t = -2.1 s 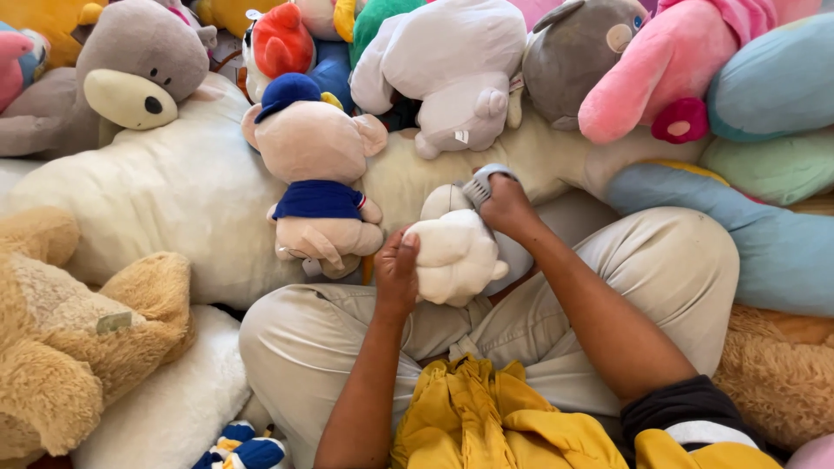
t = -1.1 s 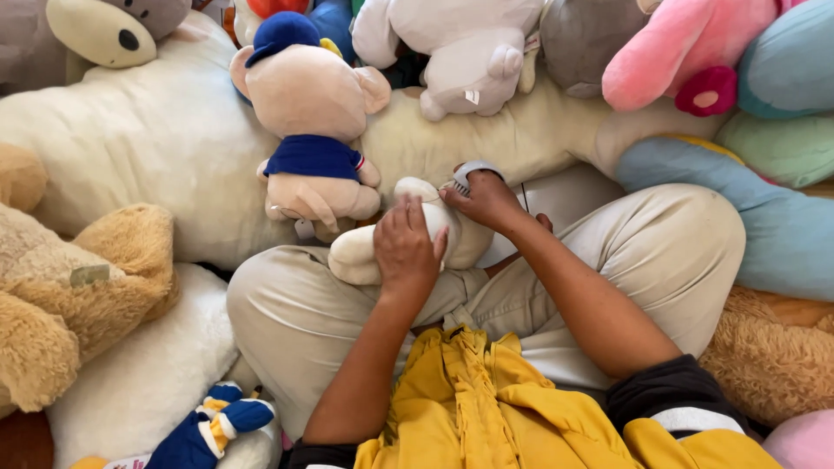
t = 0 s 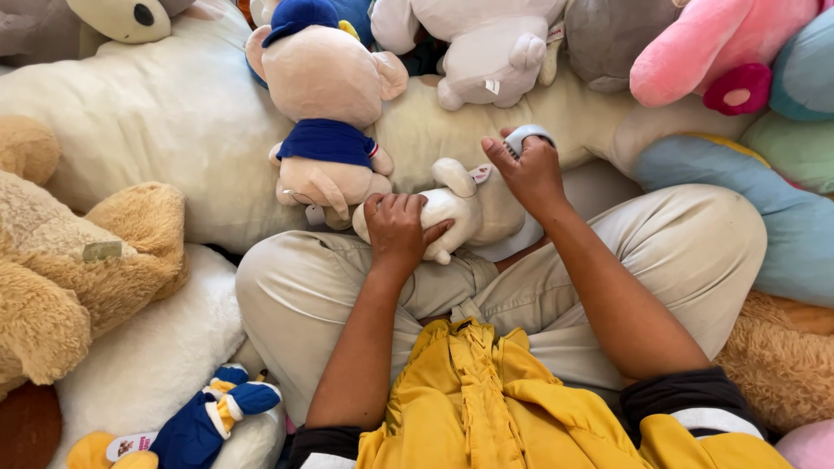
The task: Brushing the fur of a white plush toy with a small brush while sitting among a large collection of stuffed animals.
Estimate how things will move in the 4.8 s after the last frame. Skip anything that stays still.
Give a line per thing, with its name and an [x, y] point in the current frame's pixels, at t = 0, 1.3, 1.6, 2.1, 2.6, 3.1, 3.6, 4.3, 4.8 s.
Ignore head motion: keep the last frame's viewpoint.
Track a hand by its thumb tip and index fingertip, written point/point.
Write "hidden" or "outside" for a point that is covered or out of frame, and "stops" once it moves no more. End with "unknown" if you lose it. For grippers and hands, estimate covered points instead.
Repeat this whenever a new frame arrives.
white plush rabbit: [456, 215] [449, 213] [446, 206] [450, 206] [449, 181] [402, 147] [407, 151] [425, 161] [420, 164]
small pale blue brush with loop handle: [523, 142] [486, 188] [467, 203] [460, 206] [559, 112] [474, 169] [487, 164] [492, 162] [483, 173]
left hand: [453, 222]/[422, 204] [434, 206]/[406, 199] [434, 206]/[406, 199] [435, 204]/[405, 197] [392, 184]/[388, 193] [377, 180]/[396, 177] [366, 200]/[397, 193] [422, 184]/[404, 173] [417, 198]/[397, 178]
right hand: [484, 144]/[503, 139] [467, 207]/[470, 189] [447, 225]/[442, 199] [443, 221]/[434, 189] [552, 129]/[548, 102] [464, 190]/[460, 155] [450, 193]/[475, 150] [465, 186]/[478, 162] [469, 177]/[462, 153]

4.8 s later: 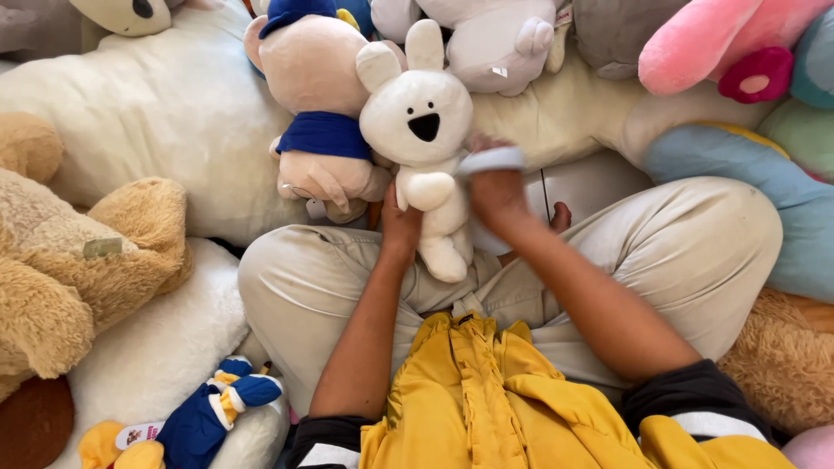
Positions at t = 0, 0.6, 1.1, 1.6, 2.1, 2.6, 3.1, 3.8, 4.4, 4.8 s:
white plush rabbit: [425, 154] [430, 153] [430, 153] [466, 149] [452, 156] [431, 181] [438, 189] [441, 187] [474, 192] [463, 203]
small pale blue brush with loop handle: [490, 163] [491, 169] [471, 189] [566, 103] [551, 117] [516, 140] [521, 147] [480, 210] [451, 200] [493, 180]
left hand: [421, 188]/[402, 169] [425, 187]/[414, 171] [428, 193]/[415, 174] [434, 199]/[425, 162] [456, 242]/[395, 154] [428, 200]/[349, 134] [411, 169]/[407, 161] [411, 168]/[411, 164] [421, 187]/[429, 167] [440, 186]/[436, 161]
right hand: [475, 167]/[468, 143] [479, 162]/[485, 131] [456, 184]/[457, 150] [538, 123]/[552, 77] [521, 141]/[523, 89] [491, 162]/[477, 134] [492, 161]/[510, 113] [458, 207]/[450, 187] [432, 198]/[419, 167] [474, 173]/[467, 146]

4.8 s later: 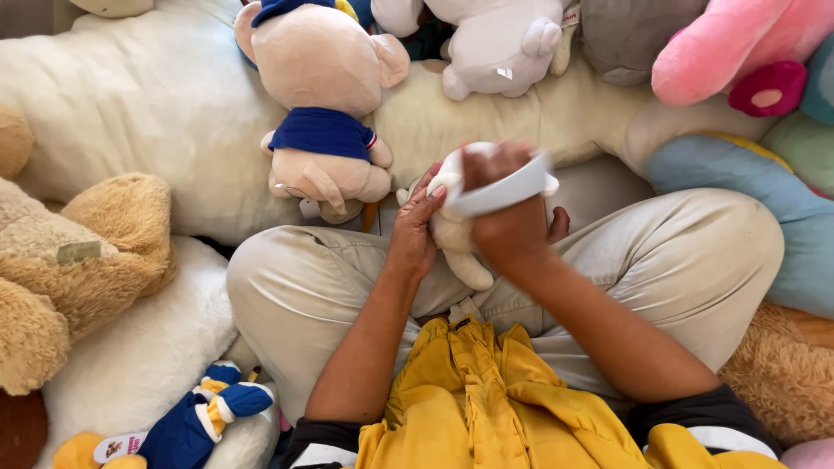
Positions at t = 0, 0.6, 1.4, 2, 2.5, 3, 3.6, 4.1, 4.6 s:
white plush rabbit: [463, 208] [435, 184] [448, 209] [468, 216] [466, 216] [473, 217] [476, 227] [477, 228] [464, 222]
small pale blue brush with loop handle: [498, 189] [527, 151] [498, 168] [506, 167] [484, 187] [469, 197] [483, 156] [491, 156] [492, 160]
left hand: [440, 191]/[436, 164] [367, 183]/[381, 166] [385, 181]/[403, 162] [404, 183]/[432, 166] [392, 185]/[419, 182] [390, 186]/[413, 194] [398, 187]/[420, 204] [400, 187]/[423, 204] [380, 190]/[401, 190]
right hand: [478, 182]/[472, 153] [516, 175]/[525, 113] [489, 181]/[488, 138] [496, 185]/[483, 144] [464, 188]/[450, 158] [438, 198]/[422, 178] [473, 173]/[467, 162] [487, 176]/[477, 157] [470, 164]/[462, 151]

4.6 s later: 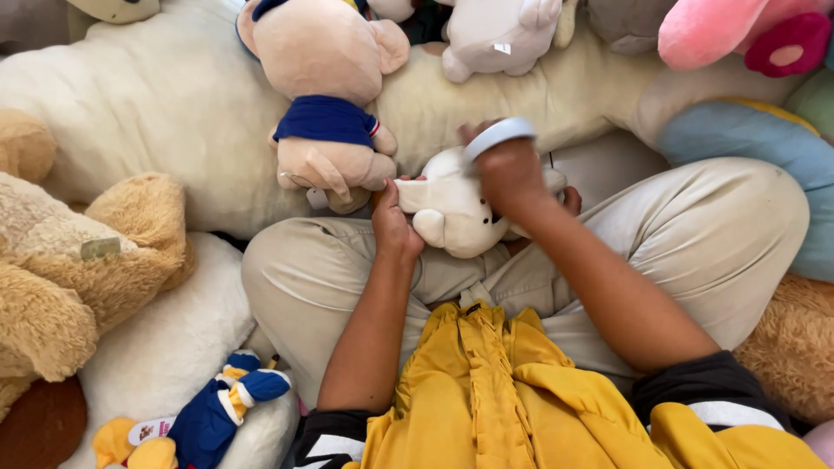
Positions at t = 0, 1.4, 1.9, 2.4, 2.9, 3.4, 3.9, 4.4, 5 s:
small pale blue brush with loop handle: [495, 141] [506, 137] [475, 152] [502, 129] [515, 126] [516, 134] [506, 148] [513, 140] [515, 126]
left hand: [386, 178]/[407, 177] [414, 170]/[394, 169] [420, 170]/[432, 173] [429, 173]/[439, 176] [439, 175]/[446, 180] [415, 167]/[425, 168] [401, 164]/[414, 165] stops
right hand: [472, 146]/[464, 133] [500, 157]/[492, 126] [461, 164]/[445, 145] [492, 150]/[487, 129] [512, 148]/[499, 108] [509, 153]/[506, 130] [514, 171]/[493, 139] [513, 159]/[508, 127] [516, 148]/[505, 101]

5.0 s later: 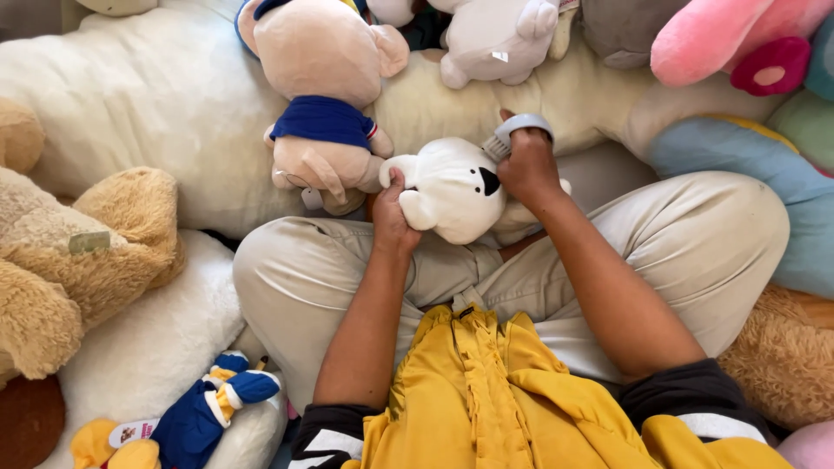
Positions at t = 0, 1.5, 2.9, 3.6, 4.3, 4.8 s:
white plush rabbit: [472, 195] [462, 192] [446, 186] [450, 192] [466, 208] [467, 211]
small pale blue brush with loop handle: [513, 134] [492, 143] [478, 202] [462, 191] [505, 155] [502, 148]
left hand: [396, 163]/[411, 164] [383, 169]/[396, 171] [370, 162]/[386, 157] [391, 159]/[407, 164] [408, 171]/[420, 174] [414, 173]/[425, 178]
right hand: [513, 156]/[504, 109] [478, 148]/[471, 130] [457, 191]/[442, 173] [439, 196]/[430, 183] [508, 171]/[494, 135] [505, 173]/[490, 145]

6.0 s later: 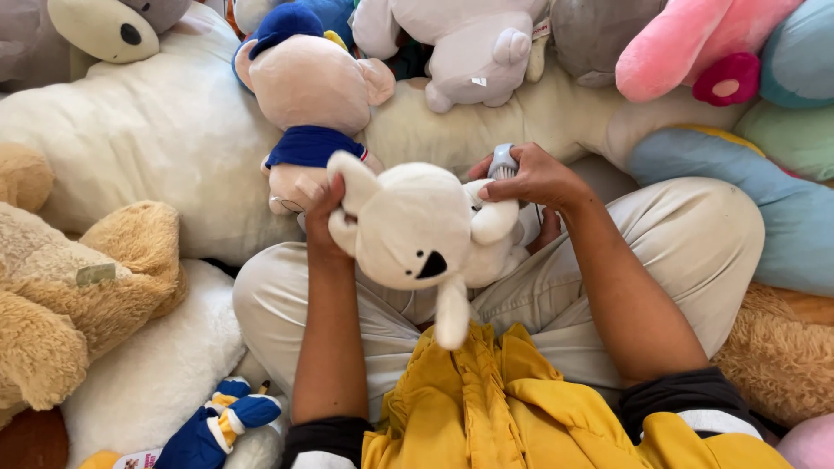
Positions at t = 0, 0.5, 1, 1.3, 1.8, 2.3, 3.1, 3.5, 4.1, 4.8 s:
white plush rabbit: [437, 232] [448, 189] [443, 187] [432, 185] [430, 191] [433, 193] [432, 192] [427, 191] [432, 190] [420, 183]
small pale blue brush with loop handle: [503, 163] [517, 157] [511, 169] [510, 160] [447, 179] [480, 155] [441, 198] [437, 201] [450, 195] [495, 168]
left hand: [338, 184]/[353, 187] [405, 188]/[403, 194] [449, 216]/[429, 204] [421, 189]/[429, 213] [427, 205]/[431, 227] [426, 195]/[435, 230] [404, 192]/[433, 216] [419, 177]/[414, 191] [410, 191]/[438, 217] [365, 169]/[408, 184]
right hand: [481, 200]/[478, 178] [494, 186]/[515, 181] [494, 192]/[513, 190] [492, 179]/[494, 168] [417, 201]/[414, 166] [453, 178]/[446, 139] [415, 214]/[402, 191] [411, 212]/[406, 188] [428, 212]/[424, 178] [468, 186]/[482, 154]

